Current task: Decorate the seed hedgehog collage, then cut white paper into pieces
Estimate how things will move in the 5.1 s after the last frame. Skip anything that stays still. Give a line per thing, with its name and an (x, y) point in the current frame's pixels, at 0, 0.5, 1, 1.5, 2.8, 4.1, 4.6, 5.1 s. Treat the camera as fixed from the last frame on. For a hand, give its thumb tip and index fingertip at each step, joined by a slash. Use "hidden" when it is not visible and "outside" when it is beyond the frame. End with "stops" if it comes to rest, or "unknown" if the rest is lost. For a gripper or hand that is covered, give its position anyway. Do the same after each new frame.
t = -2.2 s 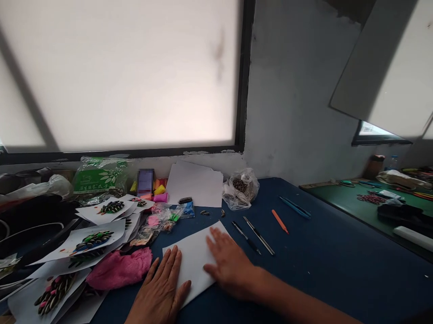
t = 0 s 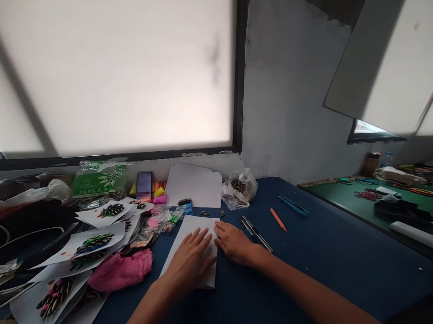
white paper sheet: (192, 248) (195, 248) (194, 250) (194, 250) (192, 250) hidden (182, 254) (185, 249)
left hand: (211, 257)/(211, 236) (200, 234)/(208, 224) (199, 237)/(209, 227) (206, 240)/(209, 226) (183, 230)/(180, 230) unknown
right hand: (215, 240)/(211, 228) (214, 242)/(211, 227) outside/(199, 283) (211, 257)/(210, 235) (215, 233)/(219, 217) (231, 205)/(228, 208) (251, 226)/(252, 226) unknown

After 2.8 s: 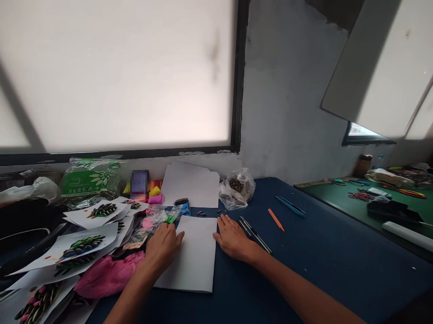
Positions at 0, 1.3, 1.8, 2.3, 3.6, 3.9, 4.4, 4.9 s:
white paper sheet: (190, 252) hidden (179, 256) (183, 251) (185, 247) (185, 247) (183, 250) (182, 250)
silver craft knife: (256, 234) (256, 234) (259, 235) hidden (237, 231) (240, 234) (243, 248) (243, 250)
right hand: (214, 234)/(218, 218) (230, 205)/(227, 209) (250, 227)/(251, 227) unknown

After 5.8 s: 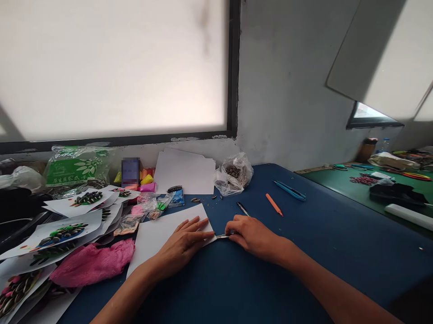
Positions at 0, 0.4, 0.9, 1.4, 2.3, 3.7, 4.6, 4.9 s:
white paper sheet: (172, 237) (172, 237) (171, 237) (171, 236) (172, 236) (172, 236) (178, 243) (178, 244)
silver craft knife: (227, 237) (228, 238) (227, 239) (223, 241) (220, 244) (210, 248) (224, 235) (223, 237)
left hand: (207, 237)/(215, 233) (203, 237)/(216, 234) (203, 238)/(217, 233) (203, 238)/(216, 233) (195, 235)/(210, 222) (190, 237)/(207, 219) (196, 234)/(204, 221) (198, 237)/(209, 227)
right hand: (232, 236)/(226, 237) (233, 239)/(227, 240) (231, 240)/(224, 242) (228, 242)/(221, 244) (223, 245)/(216, 247) (214, 248)/(208, 254) (228, 235)/(219, 236) (225, 236)/(219, 241)

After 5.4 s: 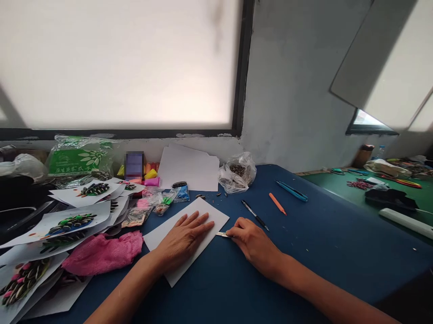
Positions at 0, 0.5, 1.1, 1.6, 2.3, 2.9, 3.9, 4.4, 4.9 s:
silver craft knife: (228, 236) (223, 239) (218, 246) (211, 251) (203, 259) (196, 273) (212, 253) (240, 214) (246, 209)
left hand: (205, 232)/(215, 223) (204, 232)/(215, 223) (202, 231)/(210, 218) (202, 231)/(210, 218) (201, 231)/(210, 218) (202, 230)/(211, 218) (193, 230)/(206, 226) (180, 221)/(181, 209) (172, 221)/(167, 222)
right hand: (230, 235)/(222, 239) (226, 239)/(220, 244) (222, 245)/(216, 250) (216, 248)/(211, 256) (209, 258)/(204, 267) (202, 268)/(200, 281) (222, 253)/(214, 256) (250, 214)/(244, 218) (258, 210)/(250, 212)

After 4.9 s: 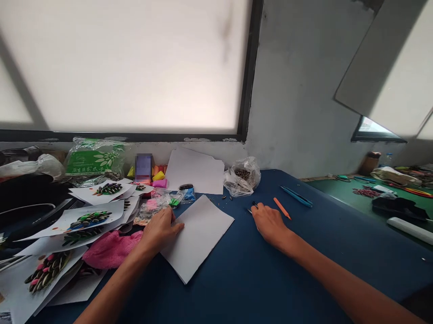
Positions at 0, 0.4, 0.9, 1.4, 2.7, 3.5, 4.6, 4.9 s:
white paper sheet: (196, 236) (195, 239) (198, 222) (199, 227) (230, 197) (201, 221) (200, 237) (199, 240)
white paper sheet: hidden hidden hidden hidden (177, 214) (185, 199) stops
silver craft knife: (252, 212) (257, 215) (266, 218) (278, 223) stops
left hand: (180, 222)/(175, 222) (183, 216)/(180, 217) (186, 205)/(181, 208) (192, 210)/(188, 217) (159, 212)/(165, 202) (191, 211)/(191, 212) (191, 219)/(193, 219) (187, 224)/(187, 222)
right hand: (263, 215)/(255, 216) (240, 213)/(239, 212) (228, 203)/(226, 201) (225, 204)/(226, 215) (248, 195)/(246, 198) (246, 205)/(243, 208) (243, 209)/(234, 201) (245, 208)/(237, 200)

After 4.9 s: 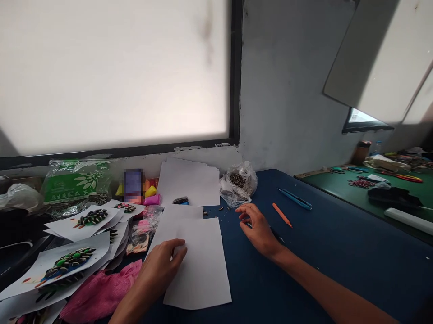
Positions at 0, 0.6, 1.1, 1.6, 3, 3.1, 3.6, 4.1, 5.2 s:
white paper sheet: (198, 262) (197, 261) (202, 259) (201, 262) (168, 192) (162, 191) (166, 191) (192, 212) (202, 226)
white paper sheet: (177, 219) (177, 219) (177, 219) (177, 219) (174, 239) (174, 236) (207, 190) (194, 176) (194, 176)
left hand: (183, 247)/(184, 242) (183, 247)/(183, 244) (194, 242)/(191, 242) (195, 246)/(195, 243) (152, 214)/(152, 218) (150, 213)/(151, 219) (159, 217)/(160, 218) (169, 218)/(175, 219) (201, 232)/(203, 223)
right hand: (244, 221)/(234, 214) (244, 227)/(232, 222) (247, 233)/(237, 235) (242, 234)/(232, 235) (177, 282)/(173, 253) (180, 266)/(176, 252) (216, 199)/(207, 203) (213, 216)/(205, 224) (219, 227)/(210, 221)

